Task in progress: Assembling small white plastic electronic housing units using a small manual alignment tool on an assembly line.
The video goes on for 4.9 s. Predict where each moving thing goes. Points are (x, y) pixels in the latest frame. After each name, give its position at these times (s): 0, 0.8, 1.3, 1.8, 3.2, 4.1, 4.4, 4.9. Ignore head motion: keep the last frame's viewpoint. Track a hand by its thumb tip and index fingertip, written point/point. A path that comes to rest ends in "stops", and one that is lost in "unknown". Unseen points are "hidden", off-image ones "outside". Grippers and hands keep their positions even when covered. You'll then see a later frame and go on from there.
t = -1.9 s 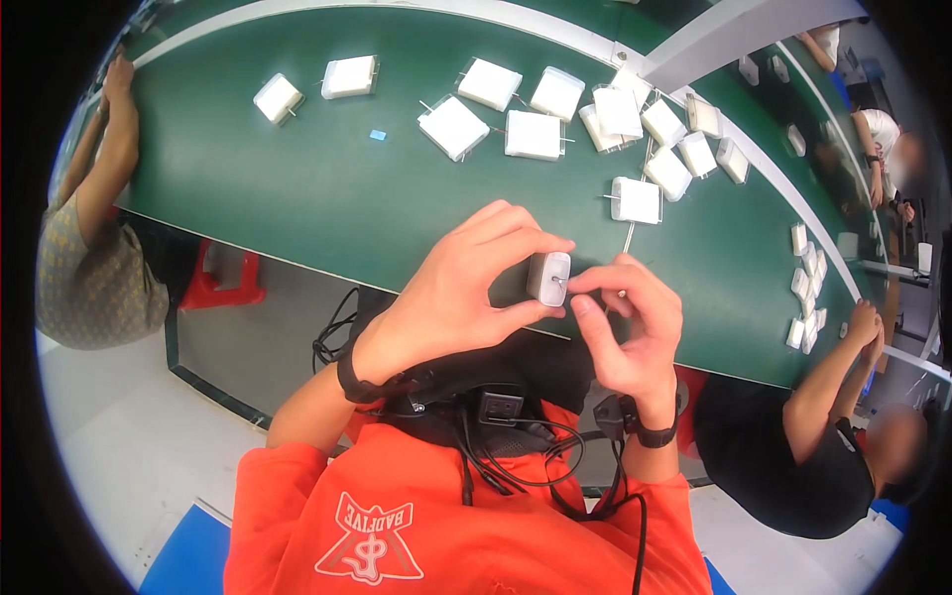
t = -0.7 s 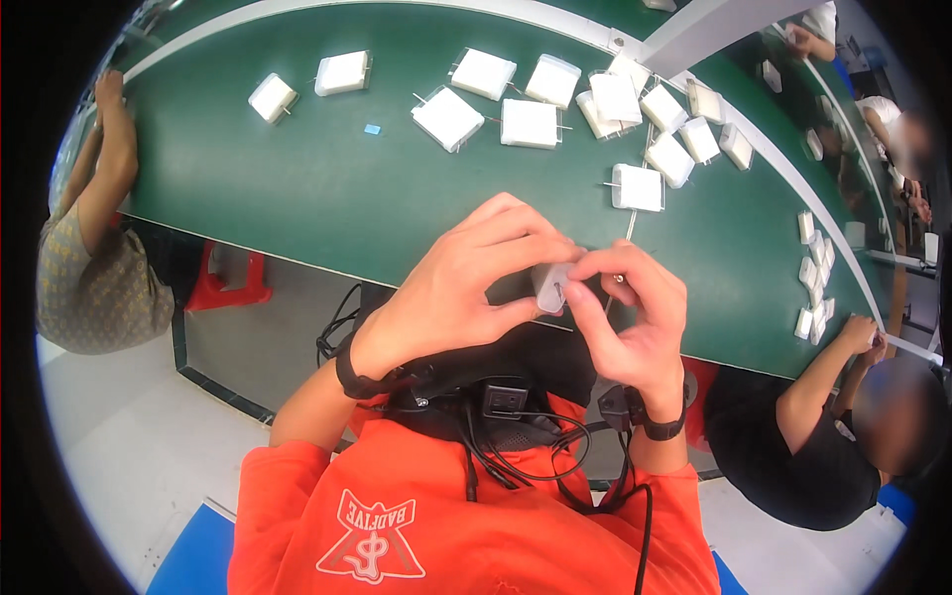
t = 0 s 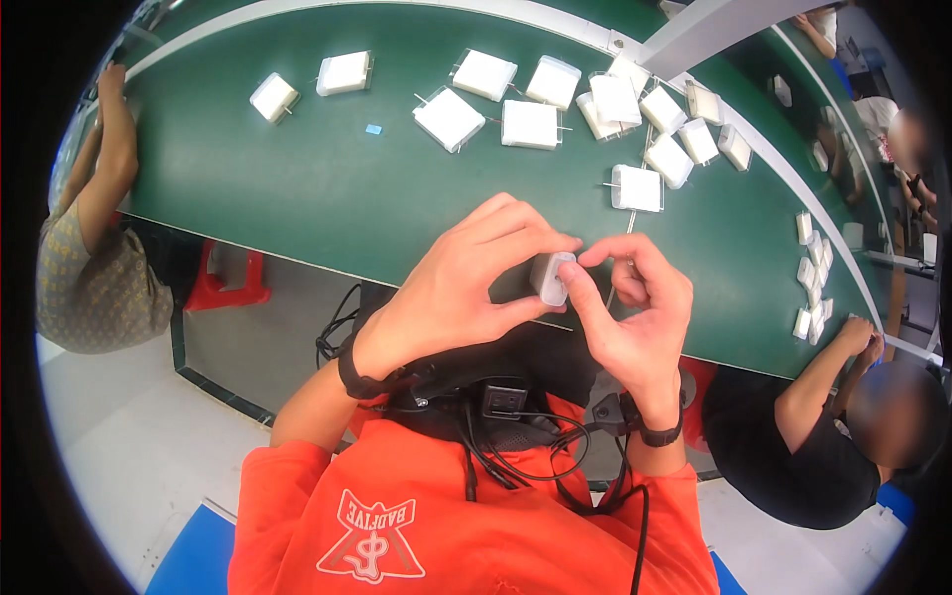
thin metal alignment tool: (631, 265) (630, 264) (603, 256) (599, 255) (606, 271) (655, 258) (604, 260) (604, 270)
right hand: (566, 266)/(590, 258) (631, 251)/(605, 243) (631, 245)/(613, 246) (613, 244)/(608, 249) (575, 271)/(578, 261) (627, 245)/(612, 240) (615, 255)/(609, 251) (619, 265)/(610, 264)

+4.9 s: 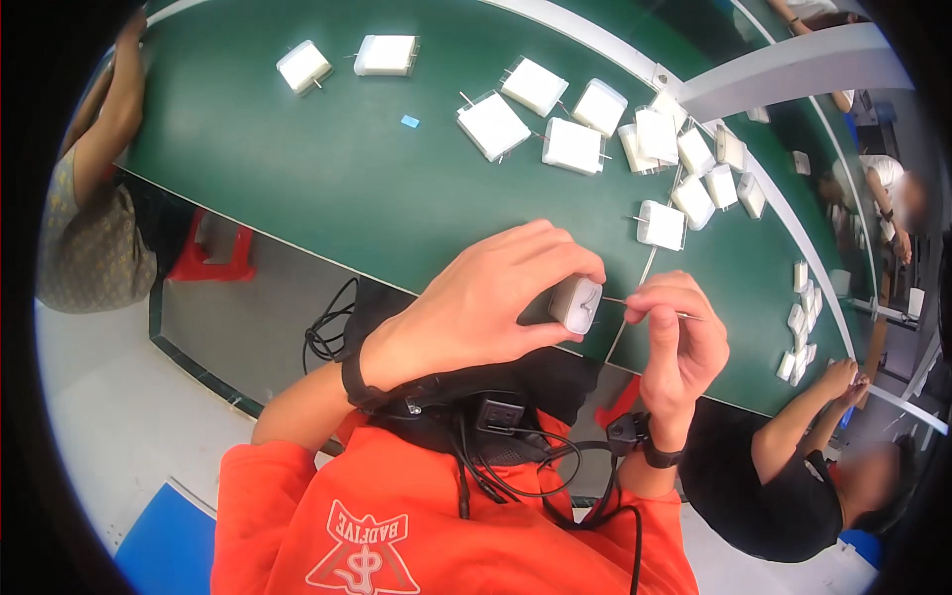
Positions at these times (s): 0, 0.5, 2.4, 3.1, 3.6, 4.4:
thin metal alignment tool: (628, 302) (623, 293) (643, 309) (615, 284) (665, 268) (625, 285)
right hand: (643, 299)/(634, 297) (636, 288)/(626, 285) (600, 323)/(614, 305) (594, 289)/(594, 282) (653, 269)/(639, 265) (629, 278)/(627, 275)

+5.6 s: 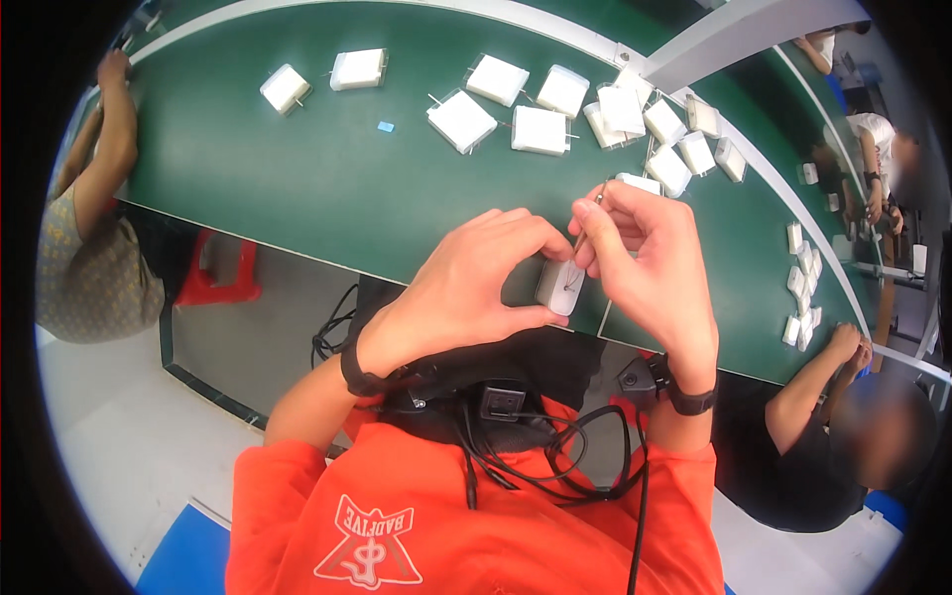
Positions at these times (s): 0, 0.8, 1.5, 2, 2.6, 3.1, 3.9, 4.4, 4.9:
white plastic housing unit: (561, 286) (569, 278) outside outside stops
white plastic housing unit: (497, 80) (497, 80) (497, 80) (497, 80) (494, 77) (555, 226) (576, 265) (577, 279) (578, 278)
thin metal alignment tool: (589, 217) (656, 276) (622, 269) (626, 266) (627, 271) (631, 270) (638, 273) (644, 275) (620, 295)
left hand: (553, 313)/(560, 256) (552, 304)/(558, 247) outside outside (486, 104)/(491, 69) (533, 261)/(557, 204) (574, 296)/(600, 244) (563, 301)/(588, 260) (562, 300)/(587, 259)
right hand: (587, 213)/(582, 224) (689, 258)/(669, 268) (633, 254)/(623, 260) (632, 253)/(625, 260) (641, 250)/(631, 260) (647, 247)/(636, 260) (603, 279)/(596, 291) (597, 284)/(608, 267) (578, 295)/(587, 286)

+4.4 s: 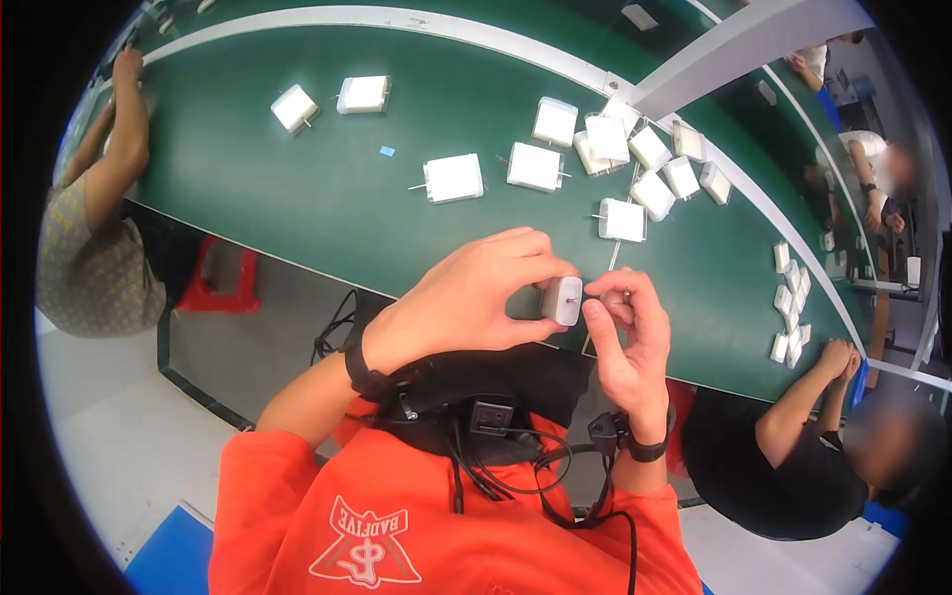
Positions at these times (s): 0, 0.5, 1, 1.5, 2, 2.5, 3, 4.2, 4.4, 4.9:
white plastic housing unit: (562, 299) (563, 298) (564, 301) (566, 304) (564, 289) (415, 258) hidden hidden hidden hidden
white plastic housing unit: (454, 178) (454, 178) (454, 178) (454, 178) (454, 178) (454, 178) (454, 178) (453, 192) (502, 219) (545, 282)
thin metal alignment tool: (626, 296) (603, 314) (631, 318) (630, 319) hidden hidden hidden (606, 306) hidden hidden
left hand: (550, 321)/(574, 282) (550, 320)/(573, 281) (553, 319)/(573, 283) (552, 322)/(574, 286) (549, 308)/(575, 268) (421, 330)/(465, 208) unknown
right hand: (582, 304)/(592, 289) (564, 315)/(572, 306) (583, 315)/(594, 306) (583, 318)/(594, 306) (583, 303)/(599, 282) (600, 288)/(589, 294) (583, 286)/(579, 291) (591, 298)/(587, 307) (594, 295)/(590, 305) (555, 309)/(571, 285)

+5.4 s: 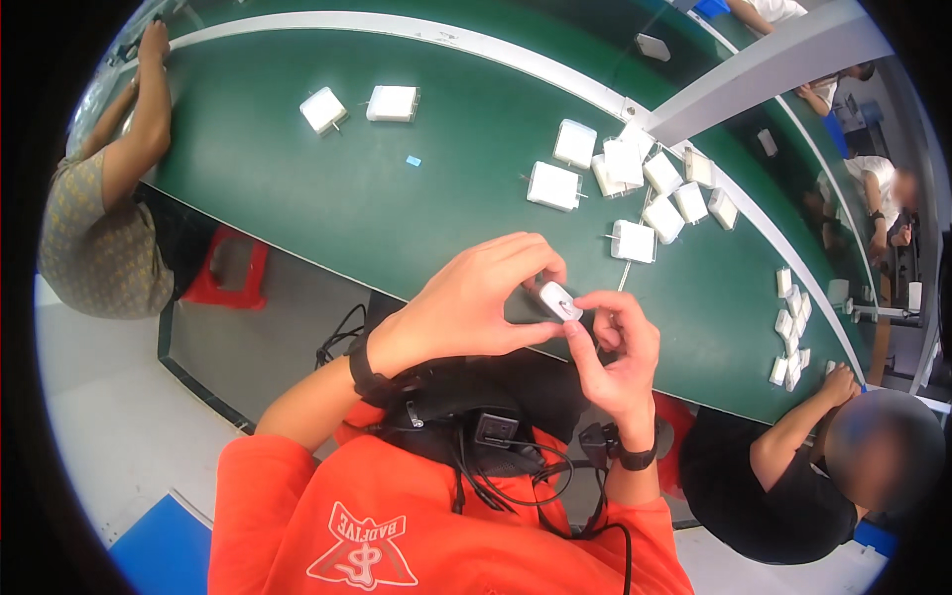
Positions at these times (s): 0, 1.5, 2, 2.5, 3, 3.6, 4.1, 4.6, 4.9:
thin metal alignment tool: hidden hidden hidden (590, 322) (585, 311) (589, 291) (591, 300) (589, 291) (594, 306)
left hand: (553, 324)/(552, 283) (543, 322)/(570, 276) stops
right hand: (565, 325)/(579, 301) (561, 329)/(566, 315) (570, 329)/(572, 313) (617, 319)/(599, 312) (601, 306)/(589, 301) (606, 291)/(592, 283) (608, 298)/(601, 295) (605, 294)/(596, 292) (622, 297)/(613, 292)

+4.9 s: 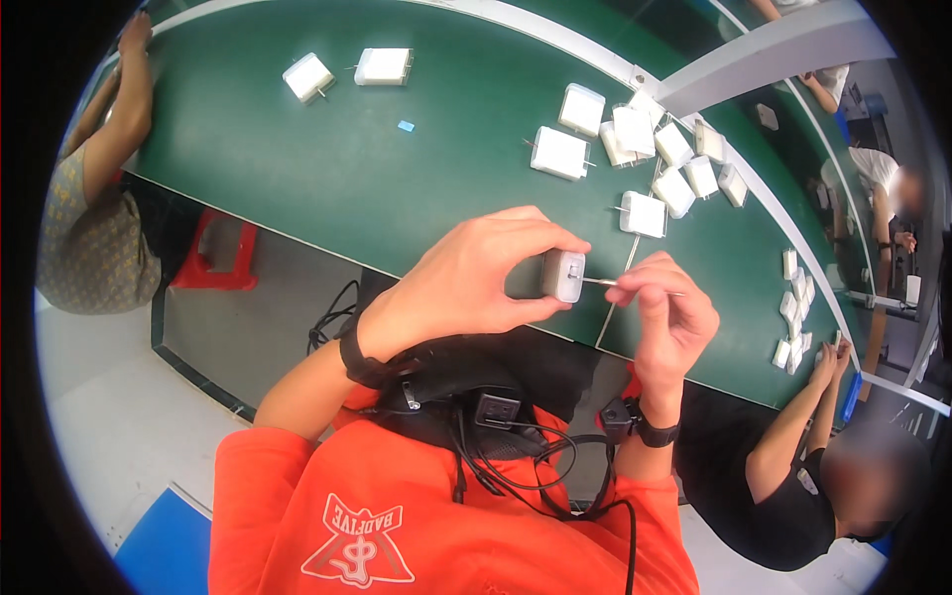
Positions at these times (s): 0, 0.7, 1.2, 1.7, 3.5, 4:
right hand: (634, 274)/(624, 268) (568, 281)/(589, 264) (585, 268)/(588, 260) (590, 259)/(593, 246) (607, 259)/(614, 246) (624, 262)/(604, 266)

